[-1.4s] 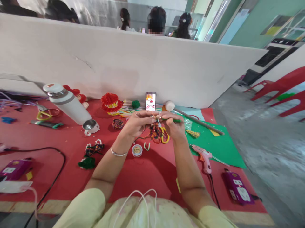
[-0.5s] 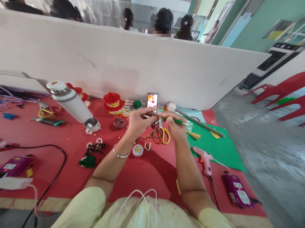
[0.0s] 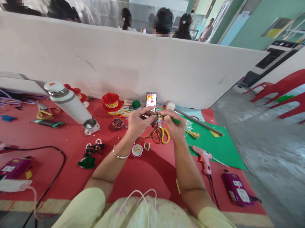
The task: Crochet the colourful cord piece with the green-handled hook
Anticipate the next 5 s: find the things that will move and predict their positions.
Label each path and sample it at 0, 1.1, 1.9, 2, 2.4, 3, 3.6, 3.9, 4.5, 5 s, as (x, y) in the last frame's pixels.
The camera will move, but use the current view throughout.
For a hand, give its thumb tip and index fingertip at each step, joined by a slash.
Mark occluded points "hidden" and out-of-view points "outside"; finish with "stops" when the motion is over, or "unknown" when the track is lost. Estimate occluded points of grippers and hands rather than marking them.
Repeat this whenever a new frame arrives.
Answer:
green-handled crochet hook: (173, 120) (173, 118) (174, 121) (175, 122) (176, 118) (170, 112) (178, 117) (177, 120) (168, 130) (170, 128)
colourful cord crochet piece: (155, 122) (153, 124) (151, 128) (151, 128) (153, 127) (154, 120) (159, 123) (156, 127) (151, 120) (151, 123)
left hand: (157, 116)/(157, 110) (155, 120)/(157, 114) (154, 124)/(157, 122) (154, 124)/(157, 122) (157, 121)/(157, 119) (157, 111)/(155, 110) (159, 121)/(158, 116) (156, 125)/(159, 121) (153, 113)/(152, 110) (153, 119)/(155, 114)
right hand: (164, 117)/(161, 114) (171, 114)/(165, 115) (172, 119)/(165, 122) (171, 120)/(165, 123) (170, 114)/(164, 118) (159, 115)/(157, 115) (167, 114)/(163, 116) (165, 120)/(162, 123) (157, 122)/(152, 117) (157, 125)/(155, 120)

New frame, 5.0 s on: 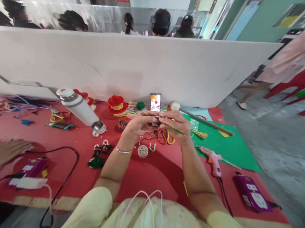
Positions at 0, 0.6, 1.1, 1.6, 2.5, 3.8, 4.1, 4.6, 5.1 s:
green-handled crochet hook: (174, 129) (177, 122) (176, 123) (177, 124) (171, 131) (178, 125) (174, 130) (173, 131) (172, 130)
left hand: (157, 120)/(159, 114) (161, 120)/(161, 113) (161, 118)/(160, 111) (162, 117)/(159, 108) (160, 116)/(160, 111) (160, 115)/(159, 109) (161, 116)/(158, 109) stops
right hand: (161, 126)/(159, 121) (167, 121)/(162, 118) (163, 121)/(161, 117) (163, 120)/(162, 116) (160, 123)/(159, 118) (167, 122)/(163, 119) (163, 124)/(161, 119) (161, 120)/(159, 116) (160, 121)/(159, 117)

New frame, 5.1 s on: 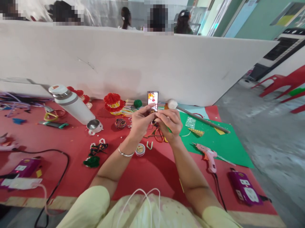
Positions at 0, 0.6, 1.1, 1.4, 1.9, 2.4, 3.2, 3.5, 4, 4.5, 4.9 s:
green-handled crochet hook: (169, 129) (173, 126) (175, 124) (176, 125) (180, 121) (168, 133) (178, 124) (178, 124) (177, 126) (178, 125) (180, 125)
colourful cord crochet piece: (154, 122) (153, 121) (153, 122) (152, 122) (153, 124) (155, 121) (149, 122) (149, 123) (149, 123) (148, 123) (148, 129)
left hand: (160, 113)/(156, 105) (156, 114)/(156, 108) (155, 114)/(154, 107) (154, 115)/(153, 109) (154, 120)/(156, 114) (158, 113)/(156, 106) (153, 116)/(155, 108) (156, 114)/(155, 108) (155, 115)/(155, 108) (154, 116)/(155, 110) (153, 124)/(159, 119)
right hand: (157, 120)/(156, 115) (160, 123)/(159, 116) (161, 122)/(159, 116) (163, 124)/(159, 119) (174, 119)/(165, 122) (157, 120)/(156, 115) (164, 124)/(160, 119) (164, 124)/(161, 119) (162, 124)/(159, 119) (162, 124)/(159, 120) (167, 126)/(163, 126)

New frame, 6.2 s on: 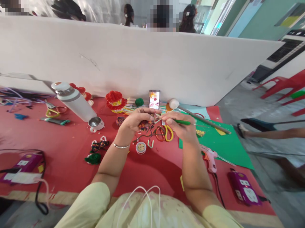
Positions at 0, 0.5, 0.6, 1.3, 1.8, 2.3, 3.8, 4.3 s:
green-handled crochet hook: (179, 122) (180, 124) (182, 120) (181, 119) (185, 116) (184, 115) (182, 114) (180, 119)
colourful cord crochet piece: (149, 125) (150, 125) (150, 125) (150, 123) (155, 125) (153, 123) (155, 119) (157, 119)
left hand: (154, 120)/(160, 113) (154, 118)/(159, 112) (154, 119)/(159, 113) (155, 117)/(158, 113) (161, 116)/(159, 117) (161, 114)/(160, 113) (160, 110)/(157, 112) (162, 111)/(160, 111)
right hand: (166, 119)/(163, 119) (166, 120)/(162, 119) (169, 116)/(163, 117) (170, 115)/(166, 117) (177, 110)/(172, 115) (176, 108)/(172, 110) (174, 107)/(171, 110) (168, 113)/(165, 113)

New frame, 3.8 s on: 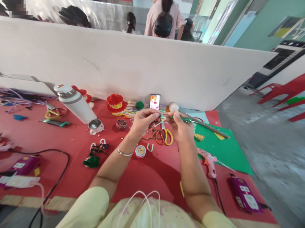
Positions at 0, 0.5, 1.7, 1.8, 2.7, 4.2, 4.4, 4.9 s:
green-handled crochet hook: (182, 118) (180, 123) (183, 118) (183, 119) (180, 121) (179, 128) (179, 124) (177, 123)
left hand: (161, 114)/(158, 116) (162, 115)/(161, 115) (161, 115)/(158, 111) (161, 114)/(158, 111) (161, 117)/(160, 107) (158, 113)/(157, 103) (158, 113)/(156, 103) (162, 116)/(157, 99)
right hand: (174, 112)/(171, 114) (169, 118)/(166, 117) (180, 112)/(172, 115) (179, 113)/(171, 115) (170, 117)/(166, 116) (164, 122)/(164, 118) (167, 120)/(166, 115) (166, 118)/(163, 114)

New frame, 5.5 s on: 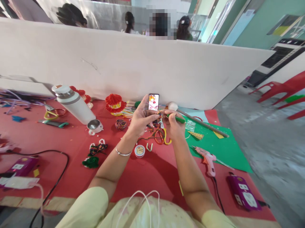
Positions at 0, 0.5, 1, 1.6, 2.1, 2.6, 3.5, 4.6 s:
green-handled crochet hook: (175, 118) (176, 119) (174, 123) (177, 119) (178, 121) (177, 122) (169, 136) (178, 122)
left hand: (159, 116)/(149, 94) (160, 117)/(153, 96) (163, 118)/(155, 98) (159, 121)/(158, 103) (159, 126)/(161, 106) (156, 122)/(157, 103) (157, 117)/(157, 103) (158, 125)/(160, 109)
right hand: (170, 114)/(164, 113) (169, 115)/(165, 116) (164, 118)/(162, 114) (170, 116)/(166, 117) (170, 122)/(166, 123) (166, 121)/(163, 121) (156, 126)/(155, 121) (167, 121)/(163, 123)

